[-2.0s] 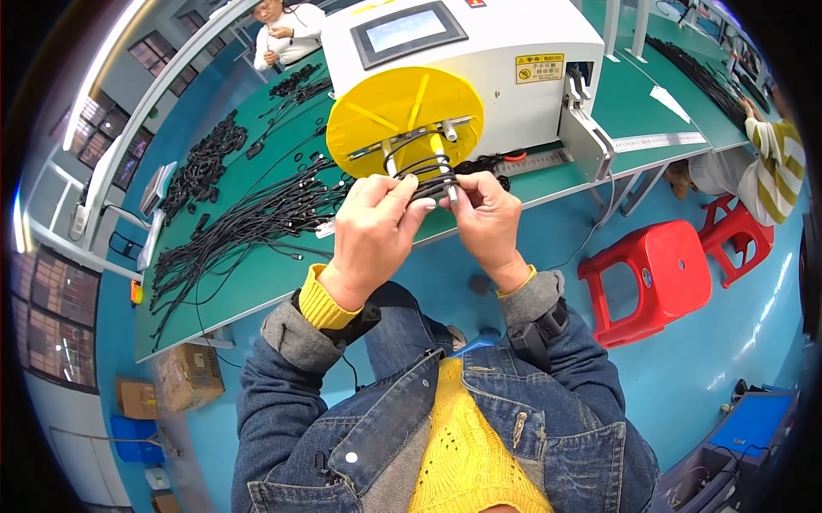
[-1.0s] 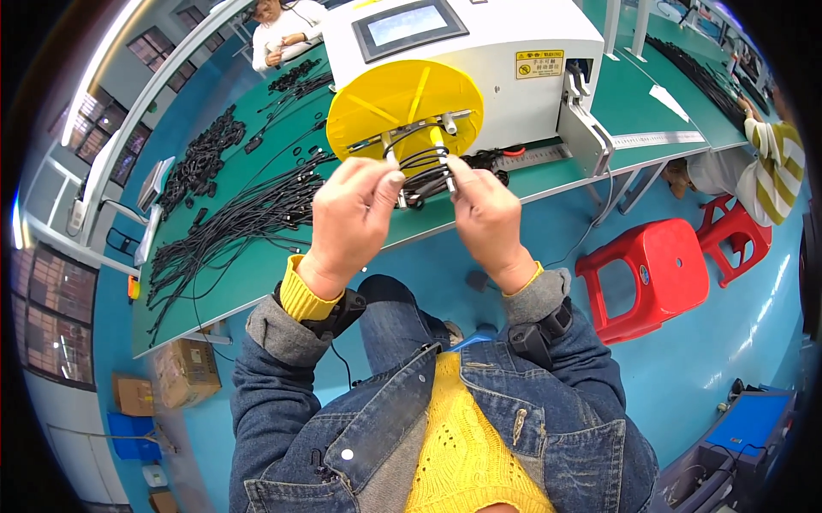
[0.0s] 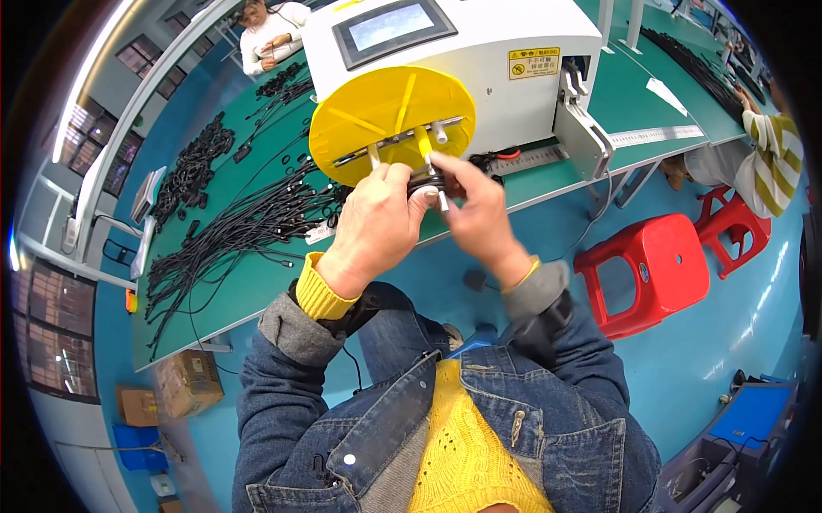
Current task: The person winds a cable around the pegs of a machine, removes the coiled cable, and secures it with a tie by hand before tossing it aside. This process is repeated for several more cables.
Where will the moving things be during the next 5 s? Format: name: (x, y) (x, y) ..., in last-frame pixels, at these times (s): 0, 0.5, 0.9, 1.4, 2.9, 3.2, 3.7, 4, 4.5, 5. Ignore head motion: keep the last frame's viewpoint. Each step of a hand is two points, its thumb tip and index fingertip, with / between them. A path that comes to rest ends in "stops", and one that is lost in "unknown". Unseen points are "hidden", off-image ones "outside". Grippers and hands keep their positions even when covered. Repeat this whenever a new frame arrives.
black cable: (425, 185) (431, 184) (447, 280) (429, 311) (408, 304) (435, 236) (447, 184) (451, 189) (456, 193) (427, 193)
small black elastic band: hidden hidden hidden hidden hidden hidden hidden hidden (474, 181) (491, 168)
left hand: (429, 199)/(402, 168) (417, 201)/(404, 193) (438, 294)/(429, 285) (446, 305)/(452, 314) (429, 308)/(424, 319) (461, 245)/(459, 254) (463, 192)/(458, 190) (455, 197)/(441, 188) (466, 196)/(462, 185) (439, 201)/(432, 193)
right hand: (418, 213)/(436, 146) (434, 195)/(445, 173) (455, 273)/(459, 257) (436, 295)/(444, 285) (490, 198)/(495, 184) (498, 183)/(499, 185) (475, 180)/(473, 182) (484, 169)/(483, 174) (475, 172)/(471, 179) (493, 157)/(490, 163)

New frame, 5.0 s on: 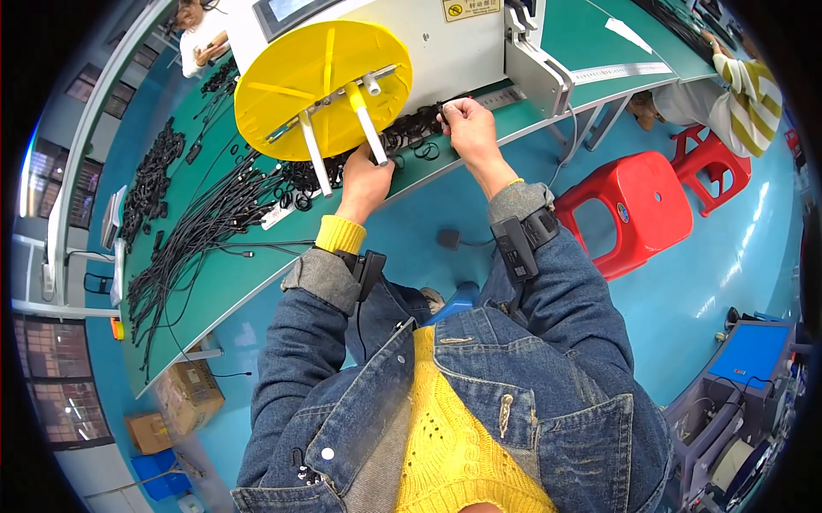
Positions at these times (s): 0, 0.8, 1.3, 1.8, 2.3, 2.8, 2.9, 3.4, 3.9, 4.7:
black cable: (376, 154) (353, 192) (394, 240) (399, 251) (399, 253) (387, 260) (385, 254) (364, 288) hidden hidden
small black elastic band: (441, 118) (388, 185) (421, 234) (403, 276) (397, 269) (391, 262) (387, 256) hidden hidden hidden
left hand: (389, 160)/(382, 153) (379, 189)/(382, 197) (415, 254)/(407, 253) (421, 263)/(409, 238) (434, 280)/(429, 258) (370, 243)/(414, 253) (362, 242)/(410, 246) (370, 279)/(377, 289) (181, 235)/(183, 226) (196, 248)/(196, 248)
right hand: (442, 107)/(439, 113) (399, 184)/(395, 191) (419, 241)/(414, 213) (396, 275)/(393, 237) (374, 249)/(404, 237) (395, 211)/(419, 238) (406, 205)/(422, 234) (459, 237)/(463, 262) (466, 253)/(470, 272) (464, 261)/(471, 274)

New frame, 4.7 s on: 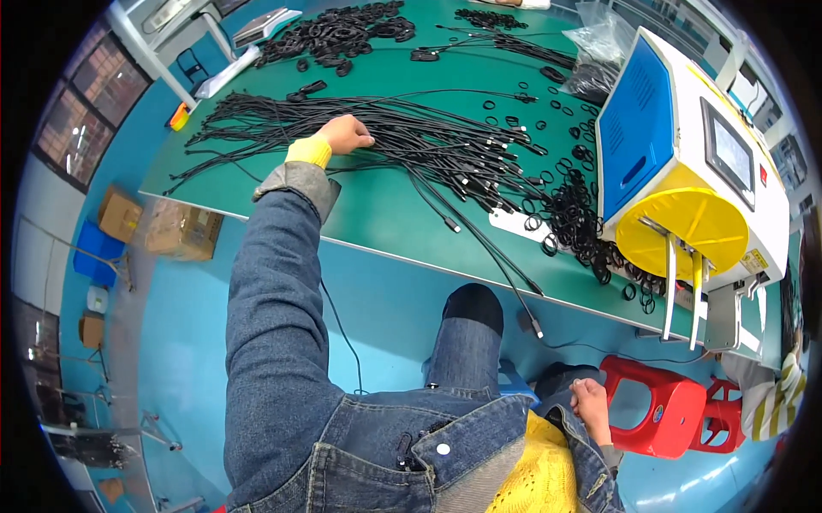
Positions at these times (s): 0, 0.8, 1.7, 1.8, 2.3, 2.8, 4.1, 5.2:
black cable: (370, 141) (264, 128) (394, 250) (411, 255) (525, 309) (630, 359) (675, 249) (666, 253)
left hand: (368, 141)/(361, 139) (210, 35)/(247, 18) (409, 260)/(405, 268) (430, 260)/(428, 268) (540, 306)/(532, 300) (611, 342)/(619, 334) (673, 253)/(664, 251) (634, 252)/(634, 241)
right hand: (578, 379)/(573, 391) (574, 364)/(593, 336) (520, 413)/(522, 406) (526, 416)/(529, 410) (540, 414)/(541, 407) (649, 384)/(663, 374) (683, 271)/(685, 272) (631, 378)/(624, 381)

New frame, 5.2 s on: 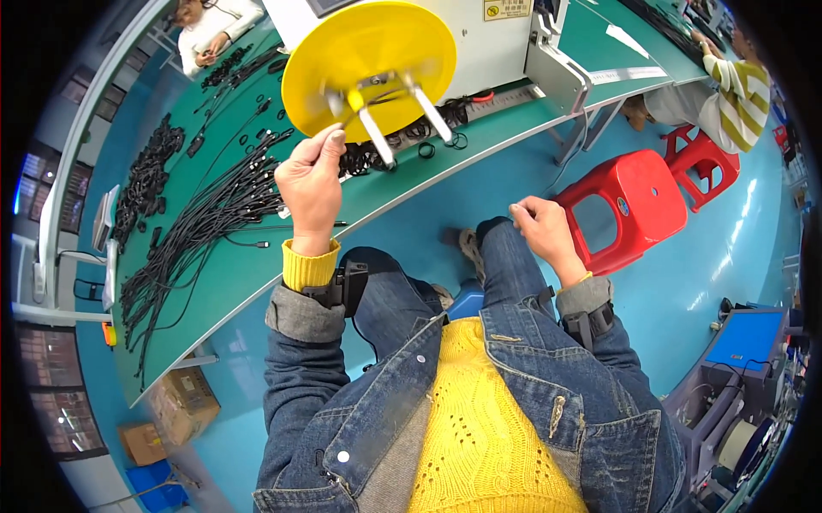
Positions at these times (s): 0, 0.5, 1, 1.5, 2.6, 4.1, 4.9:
black cable: (375, 100) (385, 102) (396, 95) (400, 116) (440, 151) (430, 268) (459, 275)
left hand: (337, 135)/(338, 126) (349, 147)/(346, 134) (386, 126)/(376, 104) (379, 130)/(355, 90) (427, 174)/(419, 144) (432, 236)/(448, 280) (482, 300)/(461, 303)
right hand: (515, 207)/(518, 214) (517, 213)/(519, 220) (483, 186)/(487, 190) (405, 138)/(429, 62) (436, 160)/(446, 129) (439, 255)/(434, 248) (455, 270)/(451, 263)

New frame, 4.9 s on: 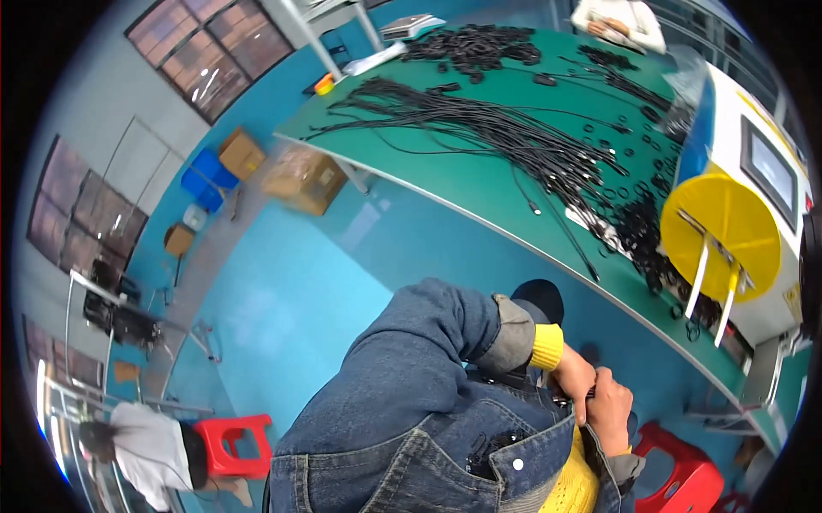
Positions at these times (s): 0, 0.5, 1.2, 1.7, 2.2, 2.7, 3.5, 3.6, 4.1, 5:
black cable: (591, 391) (589, 388) (581, 366) (589, 362) (619, 337) (639, 328) (617, 358) (618, 356) (616, 367) (606, 375)
small black elastic band: (694, 326) (694, 326) (694, 326) (694, 326) (689, 327) (653, 349) (601, 379) (614, 369) (634, 371) hidden
left hand: (581, 422)/(569, 406) (576, 416)/(567, 403) (598, 376)/(576, 387) (585, 384)/(570, 381) (619, 357)/(609, 358) (643, 339)/(639, 341) (606, 376)/(614, 365) (606, 373)/(617, 360) (613, 388)/(644, 363) (597, 386)/(613, 368)
right hand: (592, 386)/(597, 379) (593, 372)/(599, 363) (597, 366)/(598, 364) (593, 367)/(597, 366) (692, 326)/(696, 326) (655, 349)/(647, 350) (605, 375)/(633, 337) (616, 370)/(638, 343) (639, 368)/(634, 362) (595, 379)/(621, 369)

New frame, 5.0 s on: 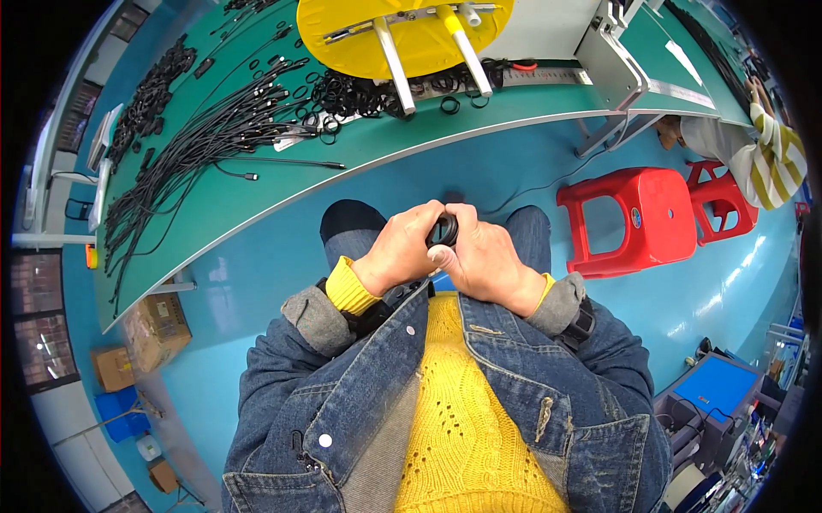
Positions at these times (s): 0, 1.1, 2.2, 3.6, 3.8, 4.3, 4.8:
black cable: (443, 231) (164, 83) hidden hidden hidden hidden hidden
black cable: hidden hidden (359, 201) (415, 25) (421, 29) (415, 17) (412, 33)
left hand: (451, 244)/(446, 217) (176, 100)/(180, 103) (347, 209)/(352, 197) (378, 42)/(378, 41) (377, 46)/(379, 45) (366, 42)/(367, 37) (368, 67)/(364, 46)
right hand: (428, 250)/(452, 211) (468, 240)/(479, 238) (459, 260)/(443, 244) (468, 44)/(478, 44) (469, 43)/(481, 58) (517, 147)/(523, 160) (515, 163)/(518, 175)

